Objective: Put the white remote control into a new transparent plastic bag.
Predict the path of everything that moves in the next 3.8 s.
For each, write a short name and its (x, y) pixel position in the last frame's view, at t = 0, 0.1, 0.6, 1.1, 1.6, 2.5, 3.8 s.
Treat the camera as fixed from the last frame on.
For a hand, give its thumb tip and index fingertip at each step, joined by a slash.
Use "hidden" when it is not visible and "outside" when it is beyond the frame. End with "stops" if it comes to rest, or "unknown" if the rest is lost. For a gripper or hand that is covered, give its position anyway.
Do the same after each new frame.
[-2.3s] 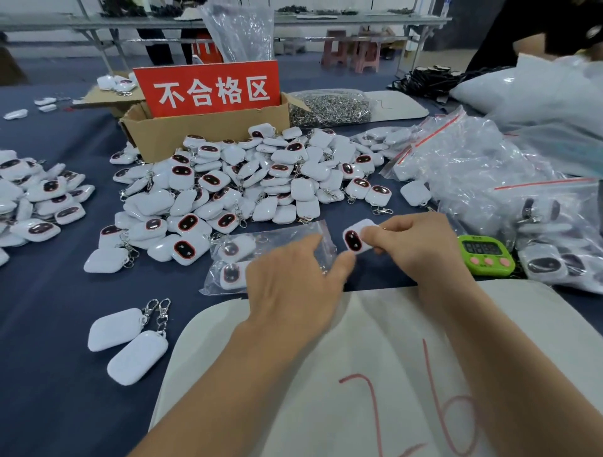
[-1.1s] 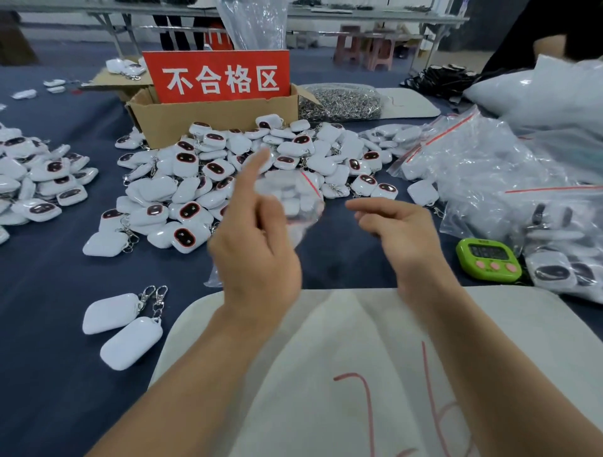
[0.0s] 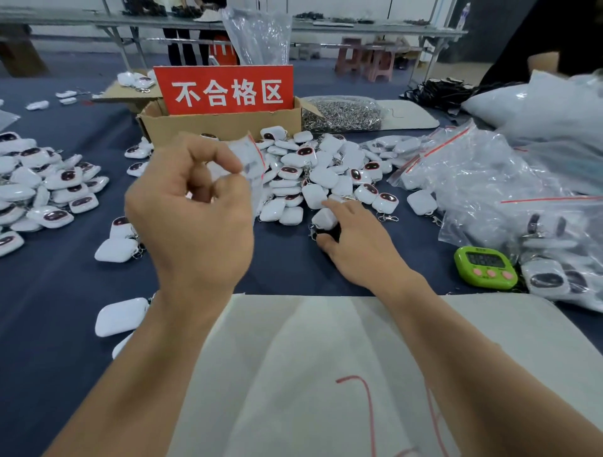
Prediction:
transparent zip bag with remotes: (240, 174) (278, 191) (280, 273) (240, 265) stops
white keychain remote control: (325, 219) (328, 225) (369, 235) (349, 233) (340, 241) (336, 234) (340, 224)
left hand: (220, 181)/(234, 163) (274, 201)/(290, 196) (359, 302)/(370, 296) (326, 240)/(330, 228) (330, 236)/(339, 216) (332, 228)/(331, 221) (320, 247)/(335, 199)
right hand: (320, 234)/(323, 206) (324, 233)/(326, 214) (387, 245)/(357, 226) (355, 236)/(357, 211) (347, 237)/(332, 229) (339, 254)/(327, 221) (347, 228)/(347, 215)

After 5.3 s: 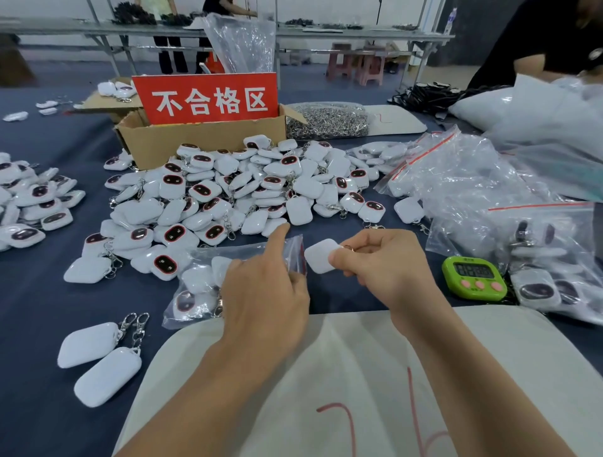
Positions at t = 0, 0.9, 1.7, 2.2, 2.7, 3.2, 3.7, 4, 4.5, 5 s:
transparent zip bag with remotes: (224, 278) (215, 272) (237, 278) (237, 288) (215, 299) stops
white keychain remote control: (299, 210) (299, 210) (325, 232) (339, 277) (331, 247) (333, 256) (331, 262) (326, 262) (329, 257) (323, 245)
left hand: (291, 264)/(281, 213) (287, 254)/(290, 204) (329, 285)/(321, 285) (321, 285)/(322, 286) (313, 256)/(313, 240) (320, 251)/(329, 224) (324, 244)/(336, 235) (317, 242)/(326, 240) (324, 241)/(327, 237) (303, 238)/(310, 227)
right hand: (330, 256)/(333, 254) (350, 239)/(335, 236) (324, 237)/(310, 231) (350, 265)/(331, 260) (332, 256)/(329, 244) (336, 250)/(325, 238) (334, 253)/(325, 240) (329, 254)/(319, 238) (330, 269)/(322, 238) (328, 250)/(322, 241)

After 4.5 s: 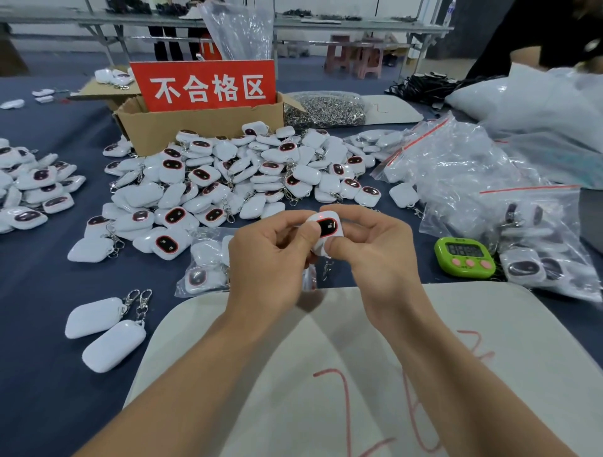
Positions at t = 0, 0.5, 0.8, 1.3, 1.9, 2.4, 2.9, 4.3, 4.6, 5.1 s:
transparent zip bag with remotes: (217, 262) (217, 262) (217, 262) (217, 262) (217, 262) (217, 262) (237, 257) (245, 206) (184, 153) (227, 250)
white keychain remote control: (325, 232) (319, 220) (332, 228) (327, 229) (329, 229) (325, 231) (338, 237) hidden hidden hidden
white keychain remote control: (272, 210) (272, 210) (272, 210) (272, 210) (272, 210) (272, 210) (272, 210) (272, 210) (272, 210) (300, 214)
left hand: (320, 218)/(324, 214) (301, 216)/(307, 206) (318, 236)/(323, 214) (311, 233)/(316, 217) (326, 237)/(333, 212) (311, 224)/(322, 235) (321, 254)/(307, 254) (230, 186)/(221, 140) (184, 157)/(172, 103) (299, 270)/(308, 213)
right hand: (326, 247)/(319, 216) (325, 228)/(319, 220) (339, 227)/(334, 212) (334, 233)/(329, 221) (345, 210)/(328, 230) (334, 233)/(331, 241) (342, 227)/(351, 232) (342, 241)/(327, 224) (303, 231)/(292, 206) (305, 223)/(297, 205)

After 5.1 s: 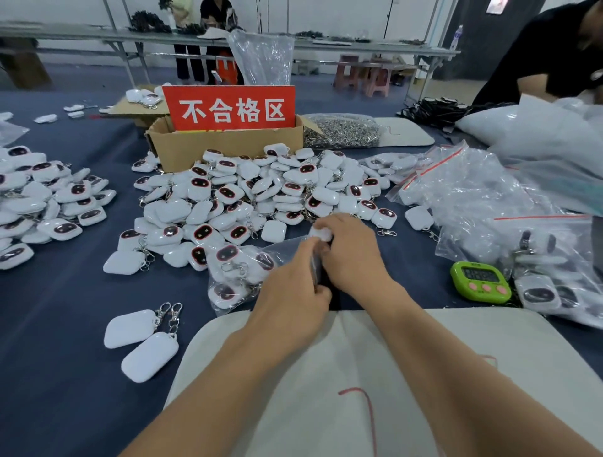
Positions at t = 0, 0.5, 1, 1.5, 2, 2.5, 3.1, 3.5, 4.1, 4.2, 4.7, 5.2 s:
transparent zip bag with remotes: (259, 269) (261, 269) (261, 269) (261, 269) (261, 269) (261, 269) (261, 269) (261, 269) (261, 269) (261, 269) (268, 262) (280, 267)
white keychain remote control: (320, 234) (376, 264) (356, 257) (360, 264) (352, 264) (355, 256) (362, 255) (360, 255) (361, 258) (353, 256) (362, 254) (343, 244)
left hand: (321, 288)/(331, 234) (348, 264)/(347, 228) (347, 251)/(355, 237) (353, 262)/(361, 247) (344, 265)/(346, 262) (348, 253)/(346, 246) (353, 260)/(345, 234) (345, 259)/(350, 246) (358, 256)/(353, 244) (341, 242)/(341, 253) (343, 261)/(316, 212) (329, 260)/(344, 214)
right hand: (324, 242)/(316, 225) (385, 248)/(370, 261) (365, 262)/(343, 247) (363, 256)/(349, 251) (347, 274)/(344, 258) (346, 275)/(344, 258) (363, 256)/(364, 247) (361, 257)/(358, 245) (372, 238)/(358, 250) (369, 236)/(360, 262) (369, 248)/(370, 253) (350, 238)/(348, 247)

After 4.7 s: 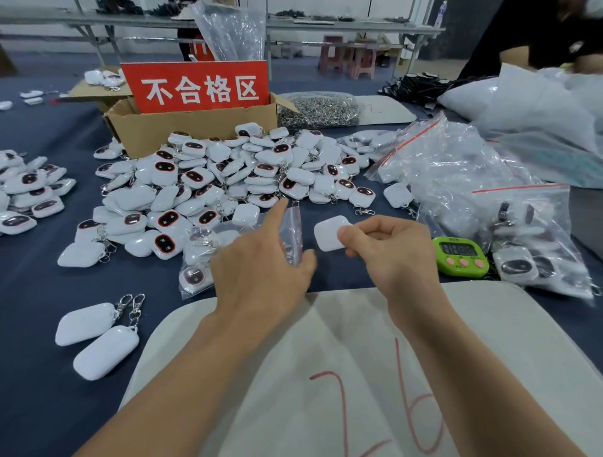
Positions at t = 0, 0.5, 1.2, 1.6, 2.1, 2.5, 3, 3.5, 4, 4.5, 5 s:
transparent zip bag with remotes: (229, 245) (235, 248) (261, 215) (194, 150) (252, 257) (227, 254) (204, 258) stops
white keychain remote control: (333, 233) (310, 222) hidden hidden hidden hidden hidden hidden hidden hidden hidden
white keychain remote control: (362, 197) (362, 197) (362, 197) (362, 197) (349, 218) (355, 244) (342, 231) (313, 237) (311, 238) stops
left hand: (315, 242)/(285, 191) (297, 241)/(311, 190) (258, 216)/(270, 171) (188, 159)/(193, 115) (328, 287)/(355, 266) (295, 268)/(308, 264) (305, 242)/(315, 231) (300, 226)/(310, 214) stops
right hand: (341, 226)/(342, 231) (321, 217)/(318, 226) (323, 213)/(303, 207) (345, 219)/(342, 200) (354, 226)/(337, 207) (360, 253)/(342, 218) (338, 228)/(328, 234) (317, 242)/(293, 233) (314, 240)/(293, 233) (312, 260)/(291, 240) (312, 252)/(296, 241)

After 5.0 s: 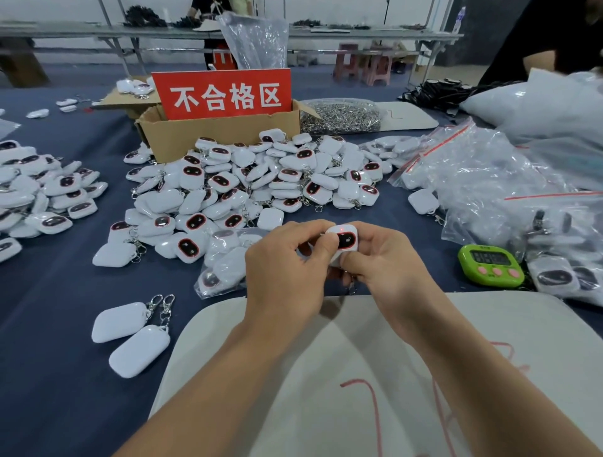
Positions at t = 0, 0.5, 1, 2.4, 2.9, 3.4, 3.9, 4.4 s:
white keychain remote control: (341, 242) (357, 237) (355, 230) (338, 246) (354, 236) (364, 232) (345, 229) hidden
left hand: (331, 235)/(338, 224) (337, 244)/(342, 222) (332, 247)/(336, 203) (318, 228)/(337, 247) (353, 236)/(364, 228) (354, 253)/(365, 210) (309, 240)/(314, 196) (317, 231)/(335, 192)
right hand: (339, 258)/(324, 246) (362, 239)/(359, 230) (353, 238)/(354, 228) (348, 252)/(335, 229) (368, 220)/(355, 250) (374, 212)/(367, 249) (357, 242)/(347, 242) (322, 263)/(294, 256)

